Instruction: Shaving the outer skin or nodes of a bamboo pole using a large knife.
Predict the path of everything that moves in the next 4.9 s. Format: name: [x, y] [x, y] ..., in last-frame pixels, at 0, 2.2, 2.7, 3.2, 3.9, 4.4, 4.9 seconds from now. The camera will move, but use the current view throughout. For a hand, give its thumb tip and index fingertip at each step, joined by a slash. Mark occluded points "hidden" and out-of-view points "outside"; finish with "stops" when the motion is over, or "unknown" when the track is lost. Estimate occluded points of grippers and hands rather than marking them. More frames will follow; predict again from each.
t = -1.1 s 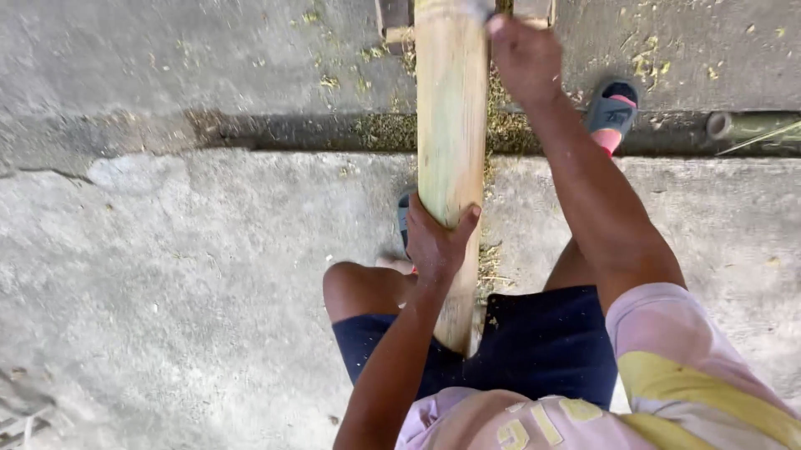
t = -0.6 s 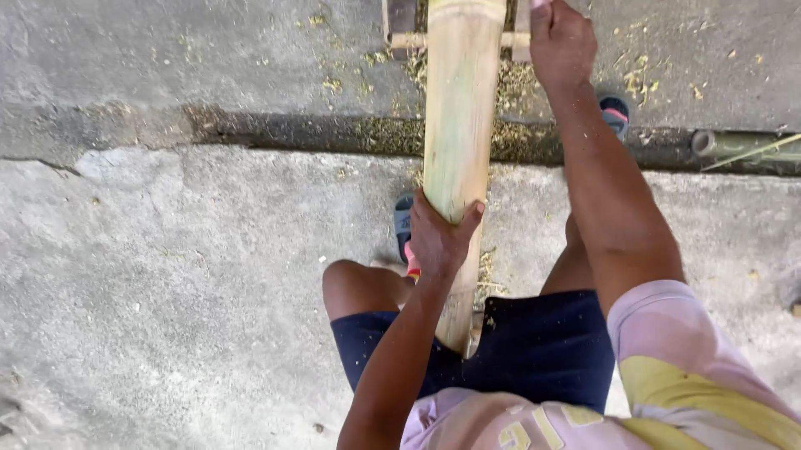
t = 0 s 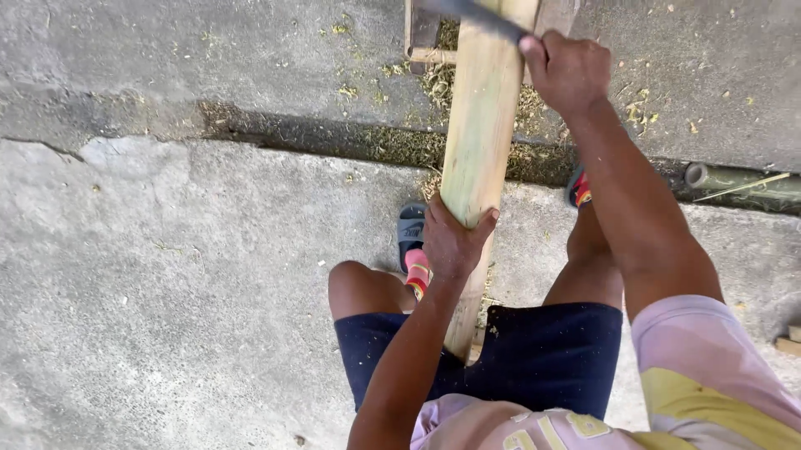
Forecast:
large dark-bladed knife: [471, 13] hidden hidden hidden [568, 68] [453, 112] [514, 69]
right hand: [542, 26]/[556, 51] [547, 56]/[563, 64] unknown

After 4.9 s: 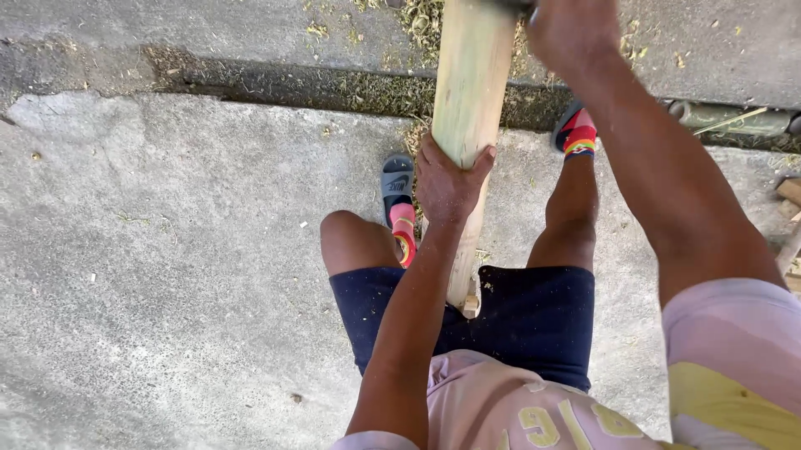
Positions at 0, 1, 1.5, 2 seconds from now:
large dark-bladed knife: [506, 4] [447, 28] [455, 29] [464, 29]
right hand: [529, 41]/[545, 30] [518, 53]/[530, 49] [534, 8]/[544, 11] [521, 54]/[529, 53]

